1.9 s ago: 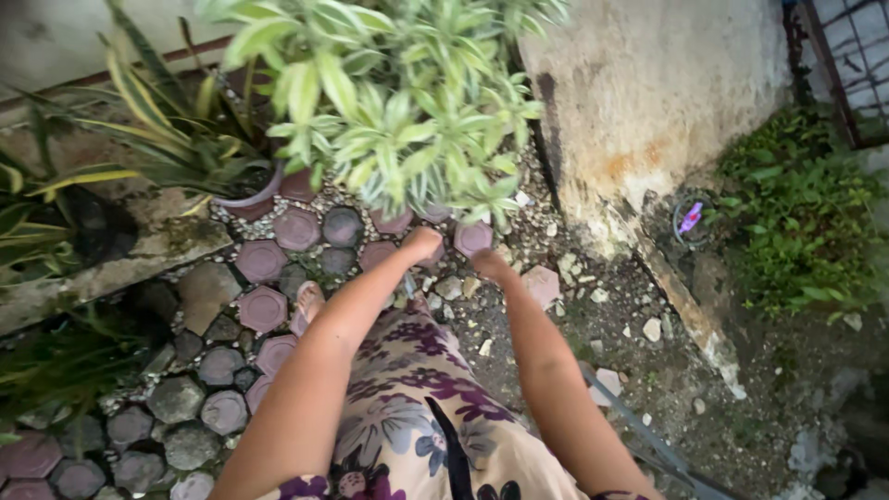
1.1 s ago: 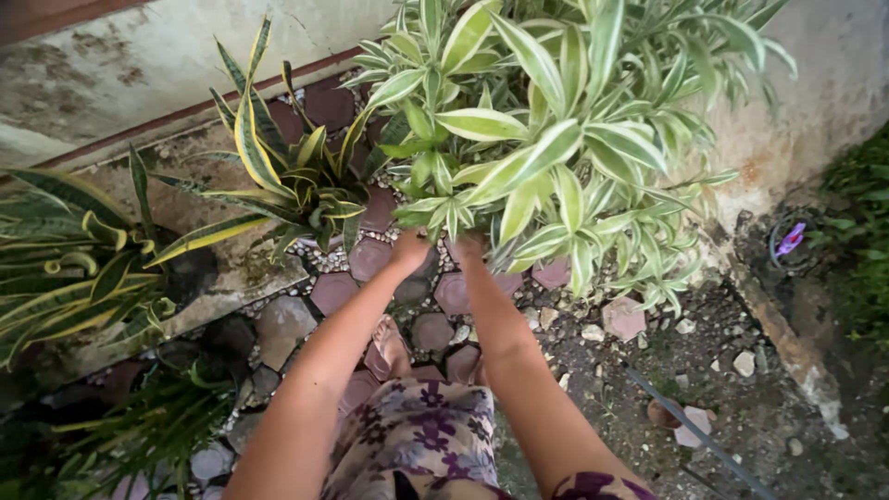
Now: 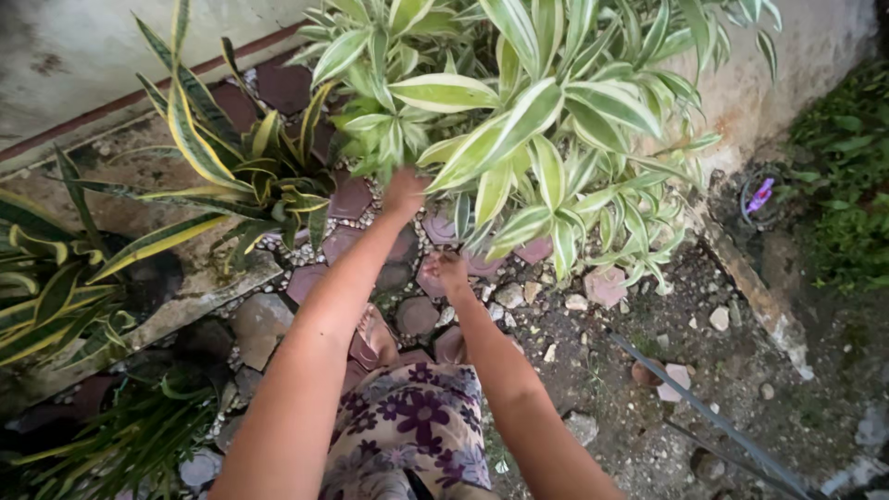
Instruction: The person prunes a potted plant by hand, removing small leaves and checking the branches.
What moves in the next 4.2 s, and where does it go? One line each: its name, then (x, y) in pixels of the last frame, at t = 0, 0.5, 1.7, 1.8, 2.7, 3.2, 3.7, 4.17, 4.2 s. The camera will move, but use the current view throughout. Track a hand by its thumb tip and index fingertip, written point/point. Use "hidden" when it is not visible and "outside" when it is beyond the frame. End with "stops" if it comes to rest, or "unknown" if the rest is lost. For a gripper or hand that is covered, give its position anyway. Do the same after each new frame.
variegated potted plant: (521, 118) (527, 124) (531, 100) (531, 100) (531, 100) (531, 100) (531, 100) (575, 45) (594, 51)
left hand: (427, 184)/(426, 181) (419, 185)/(413, 176) (454, 264)/(455, 274) (468, 267)/(469, 270) (680, 301)/(677, 306) (694, 269)/(692, 275) (745, 175)/(760, 165) (582, 123)/(590, 98) (582, 125)/(589, 94)
right hand: (436, 253)/(430, 254) (427, 212)/(424, 212) (453, 268)/(458, 257) (470, 268)/(470, 259) (740, 328)/(762, 313) (688, 301)/(690, 295) (688, 175)/(694, 157) (571, 77)/(588, 18) (554, 92)/(554, 33)

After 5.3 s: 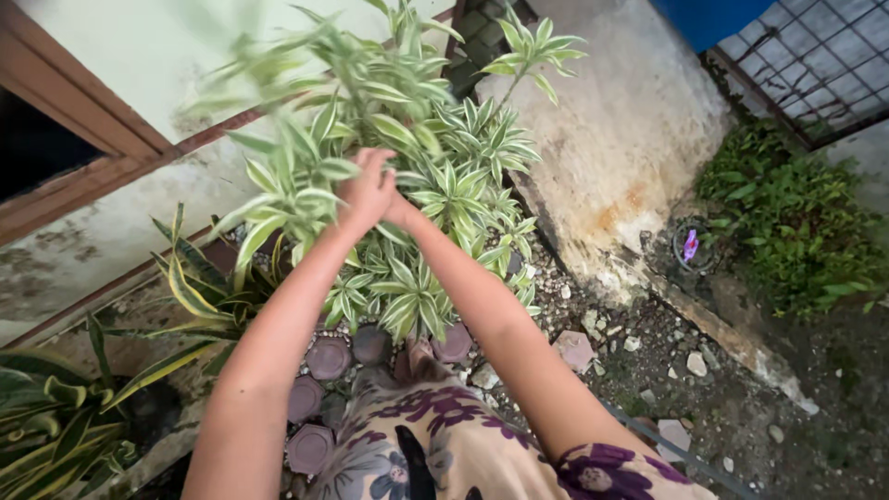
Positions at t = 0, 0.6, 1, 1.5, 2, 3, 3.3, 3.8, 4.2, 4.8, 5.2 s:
variegated potted plant: (389, 174) (395, 199) (387, 196) (378, 190) (373, 182) (354, 196) (351, 193) (355, 196) (350, 197) (381, 194) (407, 180)
left hand: (391, 176)/(389, 160) (336, 201)/(325, 185) (355, 205)/(344, 198) (361, 212)/(357, 205) (353, 169)/(348, 149) (303, 165)/(295, 153) (299, 162)/(288, 142) (300, 163)/(290, 147) (307, 169)/(296, 152) (376, 174)/(372, 166) (471, 180)/(475, 172)
right hand: (357, 207)/(352, 176) (469, 227)/(466, 217) (430, 214)/(428, 209) (369, 178)/(364, 153) (353, 200)/(346, 183) (356, 143)/(355, 133) (365, 125)/(374, 108) (369, 142)/(370, 127) (361, 142)/(363, 141) (397, 158)/(393, 155) (474, 181)/(468, 178)

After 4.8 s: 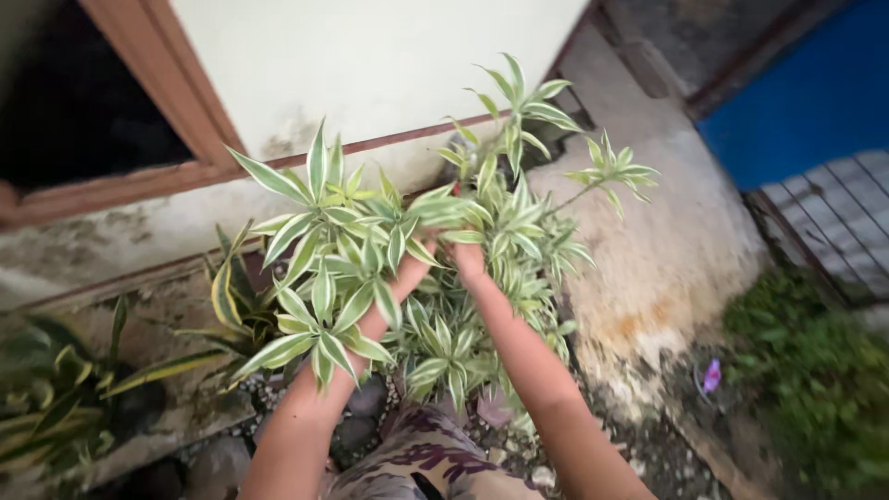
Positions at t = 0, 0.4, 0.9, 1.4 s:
variegated potted plant: (431, 257) (459, 249) stops
small plucked leaves: hidden (534, 265) (623, 395) hidden
left hand: (432, 239)/(430, 230) (529, 269)/(533, 261) (622, 379)/(616, 394) (643, 390)/(641, 389)
right hand: (455, 227)/(450, 222) (533, 272)/(526, 266) (624, 407)/(616, 403) (631, 449)/(652, 447)

